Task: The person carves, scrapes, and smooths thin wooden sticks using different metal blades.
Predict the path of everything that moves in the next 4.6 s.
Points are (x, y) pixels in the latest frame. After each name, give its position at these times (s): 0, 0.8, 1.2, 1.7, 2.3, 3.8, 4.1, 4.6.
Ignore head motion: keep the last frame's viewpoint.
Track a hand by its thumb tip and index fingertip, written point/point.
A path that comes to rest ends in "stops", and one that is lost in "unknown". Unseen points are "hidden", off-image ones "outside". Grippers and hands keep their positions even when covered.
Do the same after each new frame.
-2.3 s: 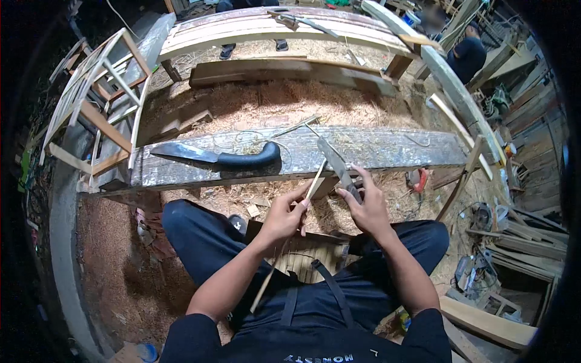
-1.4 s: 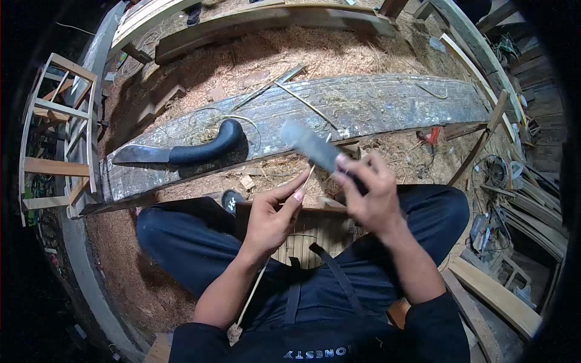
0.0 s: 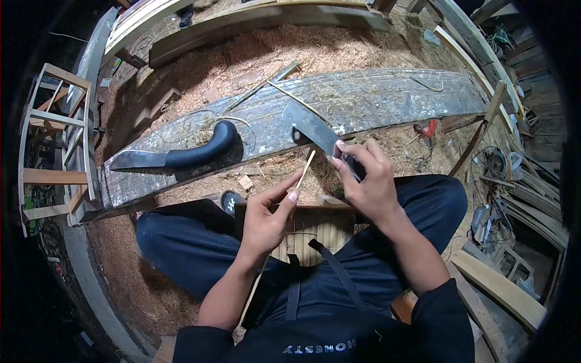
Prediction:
long thin wooden stick: (275, 236) (284, 227) stops
flat rectangular metal blade with dark grip: (330, 143) (316, 160) (322, 151) (314, 157) (317, 155) (313, 154) (322, 144) (314, 148)
left hand: (297, 195)/(300, 175) (302, 188)/(305, 171) (304, 188)/(307, 171) (303, 188)/(305, 170) (302, 197)/(307, 179) (300, 185)/(305, 172) (299, 186)/(305, 172) (308, 187)/(305, 168)
right hand: (338, 163)/(343, 146) (327, 182)/(333, 159) (329, 174)/(335, 153) (331, 174)/(337, 153) (331, 175)/(337, 151) (324, 178)/(329, 154) (332, 165)/(337, 142) (325, 171)/(331, 148)

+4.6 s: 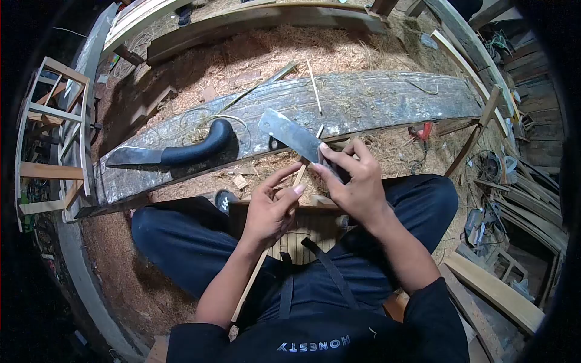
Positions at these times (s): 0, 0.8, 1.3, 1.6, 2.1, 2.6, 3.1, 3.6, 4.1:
long thin wooden stick: (275, 227) (274, 226) (272, 237) (271, 244) (271, 243) (269, 240) (271, 231) (274, 233) (276, 227)
flat rectangular metal blade with dark grip: (309, 148) (310, 153) (324, 136) (320, 139) (318, 140) (314, 137) (306, 150) (351, 147) (339, 146)
right hand: (319, 171)/(325, 148) (320, 176)/(328, 154) (330, 159)/(339, 140) (327, 167)/(333, 141) (326, 167)/(326, 139) (323, 161)/(322, 135) (321, 172)/(317, 148) (348, 154)/(349, 134) (342, 173)/(336, 142)

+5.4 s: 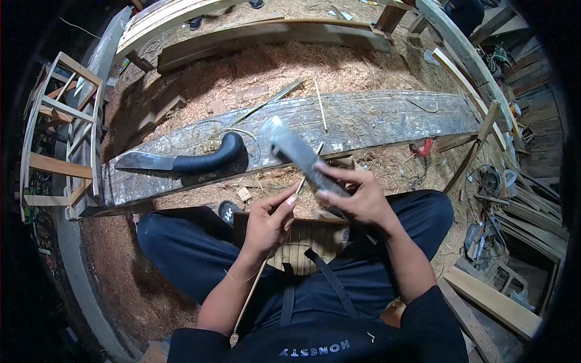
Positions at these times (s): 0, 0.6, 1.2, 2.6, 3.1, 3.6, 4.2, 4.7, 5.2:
flat rectangular metal blade with dark grip: (318, 175) (315, 175) (318, 173) (312, 176) (313, 172) (320, 167) (314, 172) (348, 158) (317, 176)
right hand: (324, 196)/(319, 165) (323, 196)/(316, 166) (317, 195)/(311, 163) (321, 195)/(314, 165) (318, 194)/(311, 165) (320, 190)/(313, 159) (321, 192)/(314, 162) (344, 172)/(347, 148) (328, 203)/(323, 175)

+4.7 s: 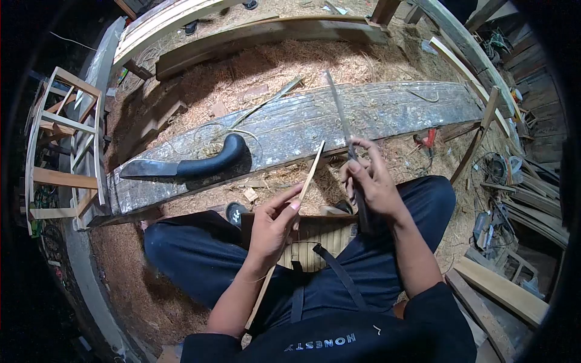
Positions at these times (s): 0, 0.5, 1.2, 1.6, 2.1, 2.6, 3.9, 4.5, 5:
flat rectangular metal blade with dark grip: (351, 152) (321, 172) (323, 167) (327, 161) (318, 169) (311, 176) (311, 172) (314, 166) (308, 171)
right hand: (348, 167)/(350, 143) (334, 200)/(327, 171) (338, 190)/(331, 162) (336, 184)/(330, 158) (331, 193)/(321, 167) (326, 202)/(316, 176) (330, 194)/(319, 169) (327, 190)/(318, 163) (325, 195)/(313, 170)

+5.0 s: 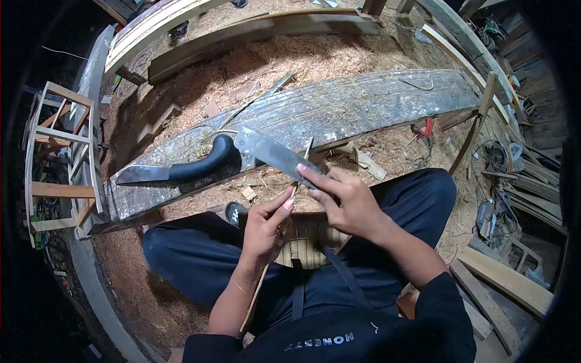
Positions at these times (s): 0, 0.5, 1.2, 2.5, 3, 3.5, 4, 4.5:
long thin wooden stick: (274, 236) (273, 236) (277, 239) (149, 96) (154, 116) (88, 181) (105, 201) (111, 200)
flat rectangular metal blade with dark grip: (297, 169) (300, 162) (332, 154) (335, 136) (338, 131) (326, 139) (243, 158) (236, 149)
left hand: (292, 203)/(296, 186) (292, 198)/(296, 182) (286, 200)/(294, 189) (217, 122)/(241, 124) (111, 140)/(146, 102) unknown
right hand: (316, 192)/(302, 167) (320, 187)/(306, 161) (331, 167)/(328, 142) (311, 151)/(307, 144) (313, 138)/(312, 140) (319, 152)/(313, 156) (270, 219)/(253, 159) (269, 205)/(259, 145)

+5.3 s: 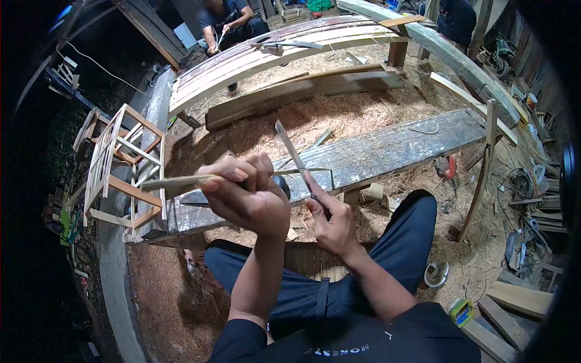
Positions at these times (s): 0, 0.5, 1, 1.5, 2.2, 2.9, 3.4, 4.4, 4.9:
long thin wooden stick: (238, 177) (242, 182) (247, 188) (248, 182) (258, 178) (247, 180) (241, 177) (270, 171) (262, 168)
flat rectangular metal blade with dark grip: (307, 179) (315, 185) (306, 178) (328, 180) (315, 174) (336, 180) (368, 166) (374, 161) (342, 190)
left hand: (196, 181)/(233, 177) (198, 188)/(236, 182) (206, 198)/(244, 196) (212, 191)/(253, 190) (213, 193)/(252, 186) (190, 192)/(225, 186) (152, 184)/(174, 189) (229, 169)/(227, 156) (249, 163)/(247, 157)
right hand: (306, 208)/(303, 176) (313, 207)/(314, 181) (312, 211)/(307, 180) (328, 193)/(330, 175) (318, 198)/(318, 177) (332, 189)/(336, 178) (351, 161)/(346, 174) (358, 165)/(358, 167) (351, 204)/(339, 215)

